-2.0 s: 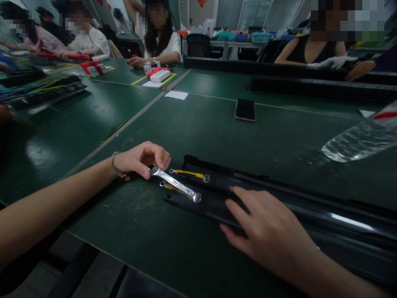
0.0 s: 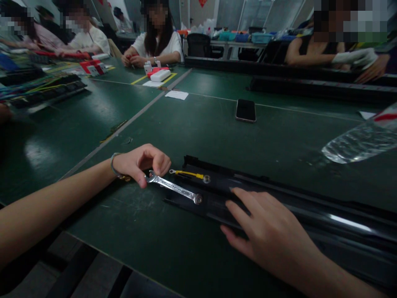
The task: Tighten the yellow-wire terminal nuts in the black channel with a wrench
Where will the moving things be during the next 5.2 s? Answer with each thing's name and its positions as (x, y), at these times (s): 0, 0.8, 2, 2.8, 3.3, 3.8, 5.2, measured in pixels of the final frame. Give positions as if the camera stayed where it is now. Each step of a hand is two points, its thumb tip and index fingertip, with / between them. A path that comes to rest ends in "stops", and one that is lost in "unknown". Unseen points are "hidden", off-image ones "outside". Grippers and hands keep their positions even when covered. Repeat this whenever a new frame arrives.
left hand: (146, 189)/(155, 176) (155, 176)/(164, 166) (149, 184)/(158, 173) (150, 183)/(159, 172) (137, 203)/(148, 185) (142, 194)/(152, 179) (139, 200)/(149, 181)

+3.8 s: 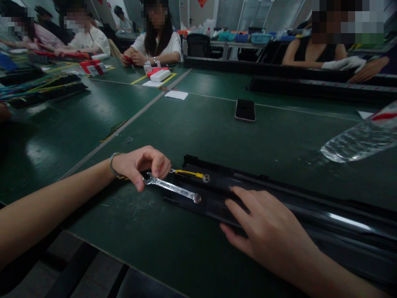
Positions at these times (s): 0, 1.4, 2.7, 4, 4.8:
silver combination wrench: (172, 188) (171, 190) (179, 180) (172, 189) (178, 181)
left hand: (143, 192)/(152, 178) (139, 199)/(149, 180) (159, 171)/(168, 162) (143, 196)/(152, 179) (159, 174)/(166, 163)

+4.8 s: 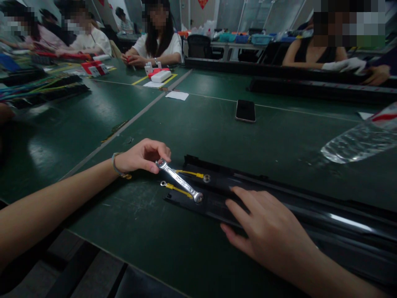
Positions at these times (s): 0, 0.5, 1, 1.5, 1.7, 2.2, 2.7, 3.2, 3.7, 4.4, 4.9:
silver combination wrench: (179, 180) (173, 189) (172, 191) (175, 185) stops
left hand: (160, 173)/(167, 163) (144, 197)/(152, 180) (142, 202)/(151, 182) (150, 188)/(156, 173) (152, 184)/(157, 171) (156, 183)/(161, 174) (157, 183)/(160, 173) (157, 182)/(159, 175) (145, 193)/(155, 182) (151, 180)/(158, 179) (150, 179)/(157, 177)

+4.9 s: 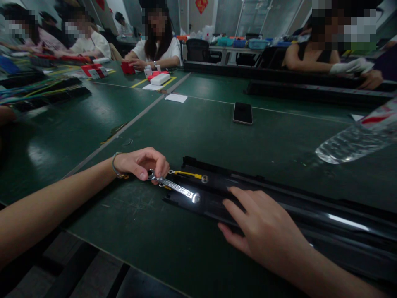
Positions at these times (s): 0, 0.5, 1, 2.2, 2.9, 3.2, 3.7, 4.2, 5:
left hand: (149, 179)/(156, 177) (148, 179)/(156, 177) (150, 180)/(157, 177) (154, 179)/(162, 179) (149, 177)/(164, 180) (141, 187)/(154, 184) (135, 195)/(149, 189) (144, 181)/(155, 173) (151, 174)/(159, 167)

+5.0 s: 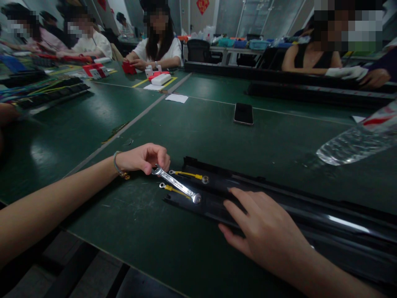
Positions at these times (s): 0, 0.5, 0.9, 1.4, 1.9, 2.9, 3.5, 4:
silver combination wrench: (176, 184) (172, 190) (170, 194) (172, 190) (178, 181) (170, 194) (174, 186) (176, 184)
left hand: (152, 174)/(159, 167) (139, 189)/(150, 176) (133, 203)/(146, 186) (140, 191)/(150, 178) (155, 170)/(165, 164) (133, 203)/(146, 187) (148, 182)/(158, 173) (152, 176)/(161, 169)

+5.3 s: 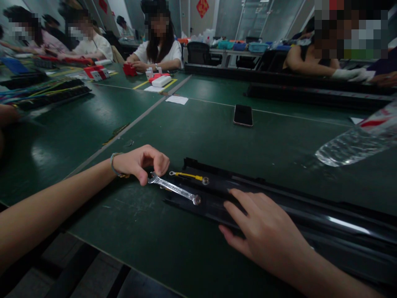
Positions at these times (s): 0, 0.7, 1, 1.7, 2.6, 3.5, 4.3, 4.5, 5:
left hand: (147, 186)/(158, 177) (145, 187)/(158, 180) (145, 187)/(159, 181) (145, 188)/(158, 182) (142, 192)/(157, 185) stops

